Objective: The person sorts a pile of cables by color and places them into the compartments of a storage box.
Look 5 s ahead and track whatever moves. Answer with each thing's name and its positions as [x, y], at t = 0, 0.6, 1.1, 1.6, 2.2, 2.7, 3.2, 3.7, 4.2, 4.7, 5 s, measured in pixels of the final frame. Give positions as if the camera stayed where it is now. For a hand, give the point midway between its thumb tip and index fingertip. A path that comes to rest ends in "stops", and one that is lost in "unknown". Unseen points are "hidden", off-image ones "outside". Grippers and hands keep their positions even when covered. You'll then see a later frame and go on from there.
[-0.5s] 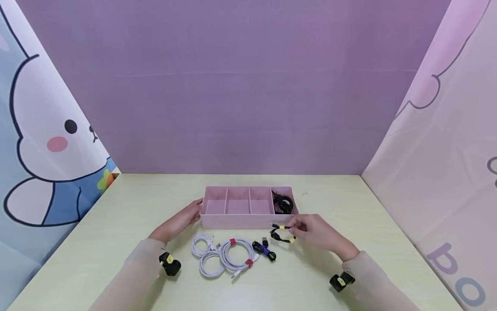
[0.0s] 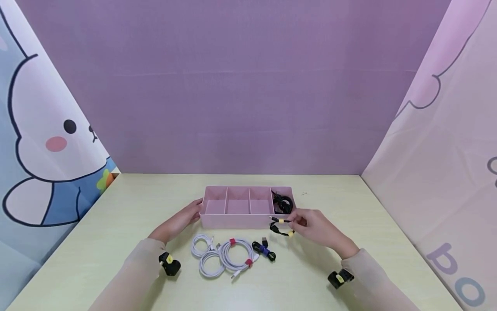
black cable with yellow ties: [282, 227] [284, 221] [285, 213] [287, 205] [289, 197] [289, 193] [289, 192] [288, 192] [287, 198] stops
right hand: [288, 225] [290, 218] [290, 212] [292, 205] [296, 196] [297, 192] stops

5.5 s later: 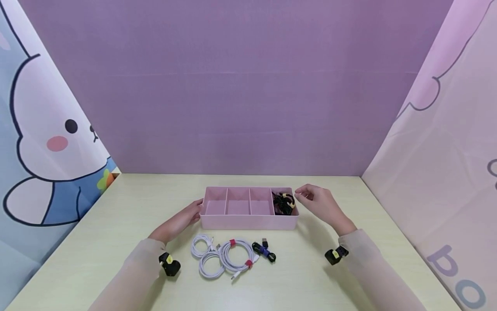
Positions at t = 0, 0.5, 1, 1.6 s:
right hand: [294, 195] [292, 198] [289, 204] unknown

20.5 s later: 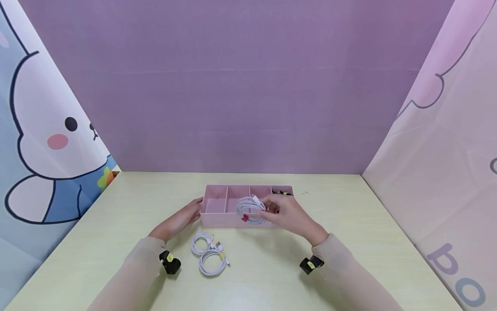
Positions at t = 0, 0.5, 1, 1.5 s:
coiled white cable with red ties: [251, 210] [251, 205] [250, 199] hidden
right hand: [255, 213] [257, 207] [254, 201] unknown

